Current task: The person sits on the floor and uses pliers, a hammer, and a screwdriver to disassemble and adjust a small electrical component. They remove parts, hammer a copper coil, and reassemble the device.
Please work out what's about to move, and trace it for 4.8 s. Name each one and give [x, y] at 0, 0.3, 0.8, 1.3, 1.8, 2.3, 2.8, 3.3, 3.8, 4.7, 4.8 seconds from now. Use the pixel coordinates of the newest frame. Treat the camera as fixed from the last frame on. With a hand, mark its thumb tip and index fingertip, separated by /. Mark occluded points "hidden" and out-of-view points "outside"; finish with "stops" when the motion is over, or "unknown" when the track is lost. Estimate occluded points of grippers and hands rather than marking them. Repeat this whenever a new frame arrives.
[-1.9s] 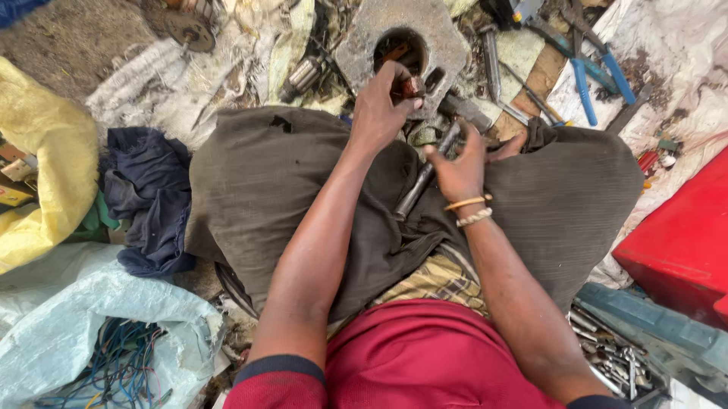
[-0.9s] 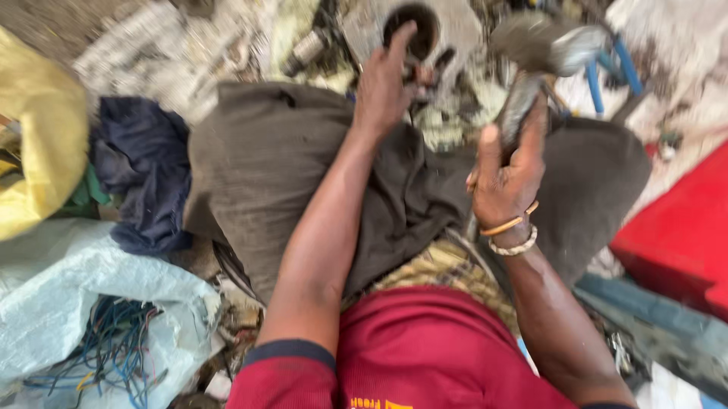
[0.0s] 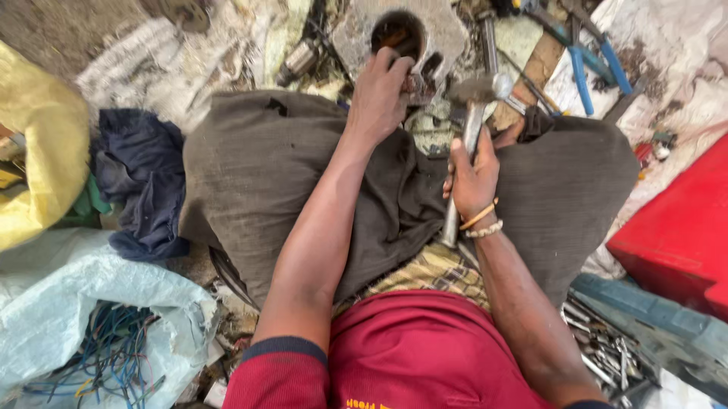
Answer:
metal-handled hammer: [469, 142] [474, 132] [471, 122] [458, 157] [440, 162] stops
small copper coil component: [412, 84] [413, 81] [416, 81] [426, 74] [439, 96] [434, 94] [422, 96] [439, 74] [430, 90] stops
left hand: [405, 96]/[412, 63] [400, 90]/[404, 46] [394, 92]/[395, 36] [422, 80]/[414, 61] [441, 102]/[440, 73] [432, 78]/[426, 80] [407, 58]/[400, 69] [430, 80]/[419, 54] [425, 75]/[426, 64] [434, 85]/[437, 72] [433, 81]/[438, 72]
right hand: [457, 141]/[474, 117] [458, 143]/[486, 110] [444, 132]/[478, 98] [448, 141]/[448, 135] [443, 110]/[451, 81] [446, 102]/[446, 75] [426, 104]/[425, 77] [451, 75]/[441, 57] [445, 89]/[430, 78] [443, 105]/[449, 77] [441, 104]/[445, 77]

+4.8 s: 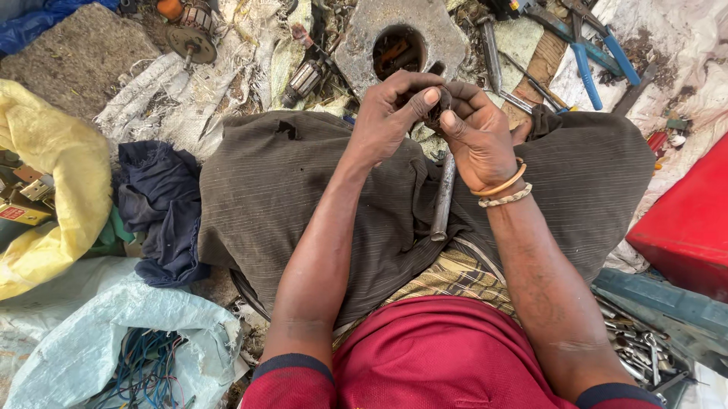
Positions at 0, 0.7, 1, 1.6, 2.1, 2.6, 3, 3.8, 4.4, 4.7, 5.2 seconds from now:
metal-handled hammer: [448, 170] [448, 170] [448, 170] [448, 170] [449, 170] [470, 160] [452, 141] [451, 144] [486, 141] [459, 138] [470, 150]
small copper coil component: [438, 101] [446, 97] [459, 96] [461, 100] [418, 85] [419, 93] stops
left hand: [437, 93]/[441, 83] [438, 94]/[440, 78] [448, 105]/[445, 91] [386, 68]/[369, 42] [423, 94]/[421, 71] [420, 110]/[411, 86] [425, 111]/[412, 90] [414, 112]/[404, 85] [413, 102]/[414, 84] [405, 104]/[407, 83] [417, 94]/[411, 72]
right hand: [446, 114]/[449, 88] [452, 114]/[456, 88] [455, 112]/[467, 87] [457, 117]/[475, 77] [437, 156]/[465, 122] [461, 147]/[478, 126] [438, 139]/[472, 96] [445, 136]/[466, 103] [469, 147]/[497, 109] [445, 140]/[468, 108] [465, 134]/[478, 111]

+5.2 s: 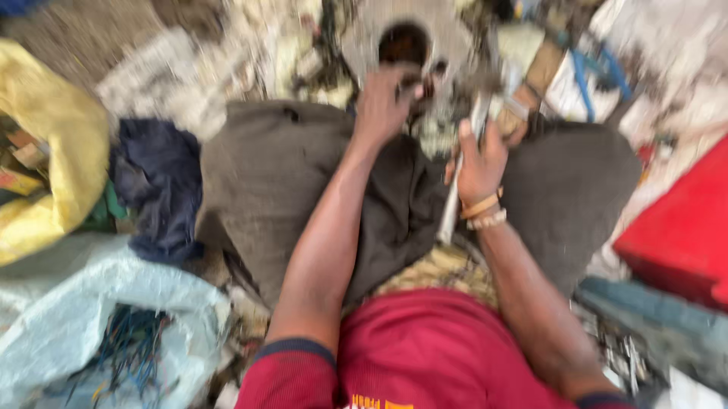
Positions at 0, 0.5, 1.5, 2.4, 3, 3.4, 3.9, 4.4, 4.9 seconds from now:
metal-handled hammer: [469, 145] [444, 164] stops
small copper coil component: [419, 87] [445, 101] [453, 107] [450, 98] [489, 49] [484, 67] [458, 74] [454, 89] [463, 77]
left hand: [419, 89]/[415, 67] [437, 103]/[437, 84] [449, 104]/[446, 92] [436, 91]/[444, 82] [390, 55]/[375, 37] [395, 62]/[381, 47] [445, 89]/[438, 63] [447, 94]/[440, 89] [446, 83]/[446, 49]
right hand: [464, 130]/[478, 110] [457, 120]/[470, 89] [443, 120]/[459, 93] [445, 111]/[459, 81] [453, 61]/[477, 39] [455, 66]/[484, 39] [448, 94]/[468, 54] [439, 102]/[469, 74] [462, 98]/[478, 56]

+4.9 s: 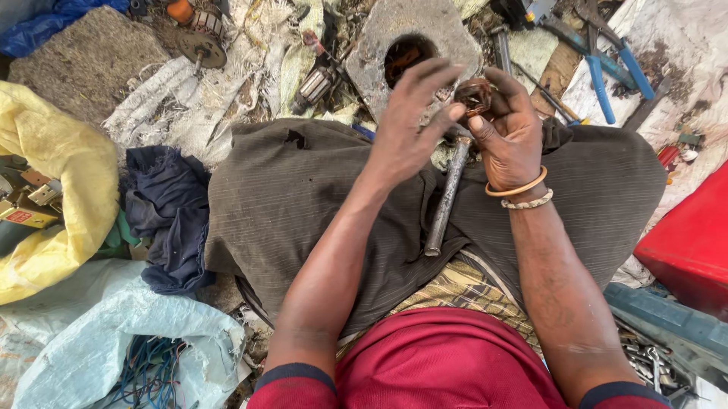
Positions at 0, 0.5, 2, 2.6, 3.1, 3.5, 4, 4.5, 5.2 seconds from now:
metal-handled hammer: [452, 182] [452, 182] [459, 155] [482, 150] [481, 156] [478, 160] [446, 181] stops
small copper coil component: [473, 97] [466, 107] [422, 103] [429, 103] [427, 103] [426, 101] [459, 119] [471, 126] [470, 124]
left hand: [456, 106]/[454, 69] [455, 104]/[451, 85] [418, 118]/[420, 88] [417, 115]/[427, 81] [422, 121]/[418, 87] [433, 116]/[424, 78] [461, 132]/[462, 101] [455, 121]/[461, 122] [434, 100]/[422, 70]
right hand: [473, 119]/[489, 74] [463, 119]/[475, 89] [446, 147]/[470, 107] [467, 149]/[499, 111] [461, 158]/[497, 119] [472, 145]/[490, 122] [469, 136]/[485, 102] [454, 145]/[477, 101] [458, 141]/[494, 97]

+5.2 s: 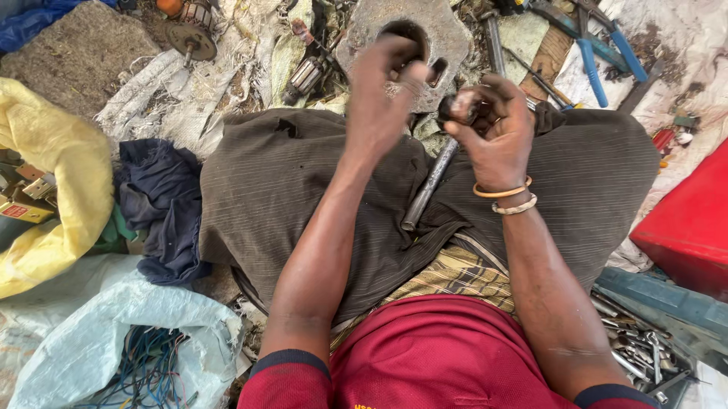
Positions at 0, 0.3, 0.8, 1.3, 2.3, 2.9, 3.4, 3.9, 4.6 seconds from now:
small copper coil component: [460, 108] [460, 105] [461, 94] [457, 103] [446, 116] [458, 95] [455, 108] [455, 105] [445, 113]
left hand: [423, 85]/[411, 55] [451, 100]/[449, 87] [447, 98]/[436, 57] [412, 69]/[383, 36] [441, 86]/[445, 91] [463, 117]/[454, 84] [442, 88]/[445, 75] [448, 97]/[449, 82] [427, 78]/[427, 74]
right hand: [448, 125]/[483, 80] [439, 120]/[470, 86] [440, 115]/[474, 72] [435, 120]/[465, 81] [431, 133]/[457, 96] [463, 121]/[476, 78] [465, 124]/[465, 92] [467, 114]/[465, 93] [455, 130]/[458, 96]

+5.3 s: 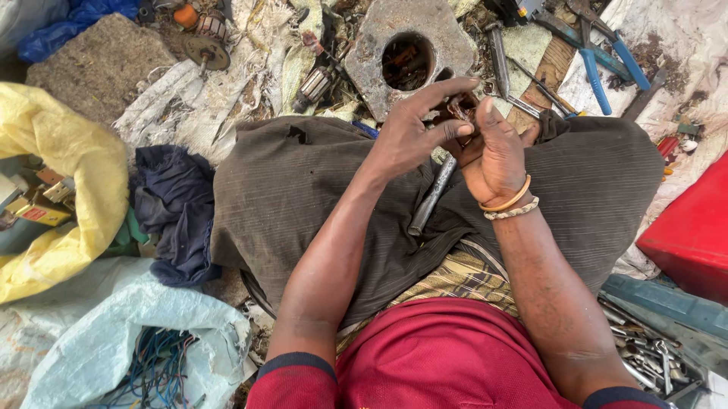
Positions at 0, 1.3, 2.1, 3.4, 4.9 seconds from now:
small copper coil component: [461, 110] [295, 85] hidden hidden hidden
black electrical contactor block: [515, 10] [515, 10] [515, 10] outside [420, 69]
left hand: [468, 134]/[468, 84] [305, 117]/[327, 125] [414, 227]/[412, 222] [333, 44]/[323, 40] [417, 124]/[412, 34]
right hand: [495, 104]/[465, 100] [306, 98]/[309, 65] [476, 277]/[467, 262] [520, 7]/outside [455, 97]/[445, 90]

